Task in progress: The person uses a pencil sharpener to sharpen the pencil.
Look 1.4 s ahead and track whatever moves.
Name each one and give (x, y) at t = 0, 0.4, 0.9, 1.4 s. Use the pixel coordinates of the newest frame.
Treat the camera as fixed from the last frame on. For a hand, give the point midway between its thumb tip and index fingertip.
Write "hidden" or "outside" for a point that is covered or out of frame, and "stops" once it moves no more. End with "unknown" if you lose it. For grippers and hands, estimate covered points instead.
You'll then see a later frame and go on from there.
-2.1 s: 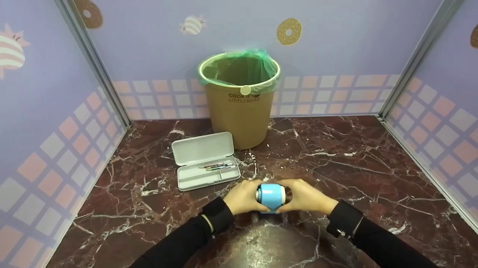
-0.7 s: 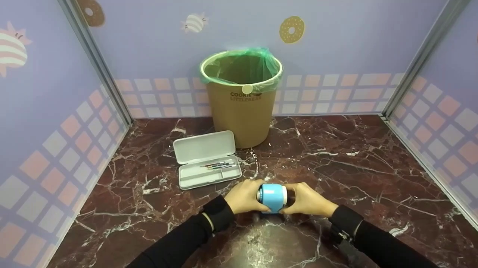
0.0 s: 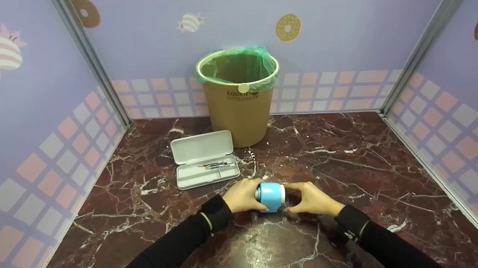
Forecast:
clear plastic shavings drawer: (285, 201) (291, 200) (297, 180) (292, 108)
right hand: (279, 196) (292, 195) (301, 175) (294, 106)

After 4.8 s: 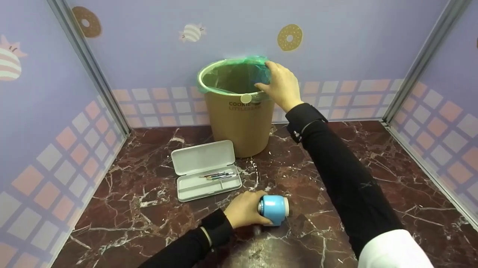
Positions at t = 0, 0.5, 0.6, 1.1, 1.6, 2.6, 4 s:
clear plastic shavings drawer: (261, 76) (265, 83) (268, 89) (287, 148) (303, 195) (292, 214) (287, 215)
right hand: (258, 72) (267, 81) (271, 88) (290, 146) (305, 190) (292, 208) (276, 210)

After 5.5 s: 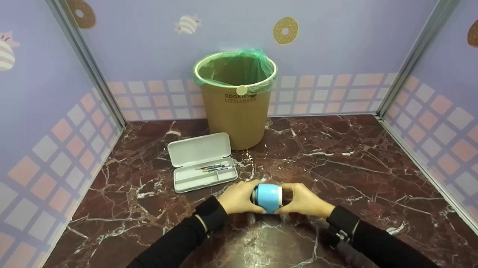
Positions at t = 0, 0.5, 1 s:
blue pencil sharpener: (267, 197) (303, 168) (334, 155)
left hand: (262, 194) (237, 167) (226, 146)
right hand: (270, 199) (303, 172) (333, 159)

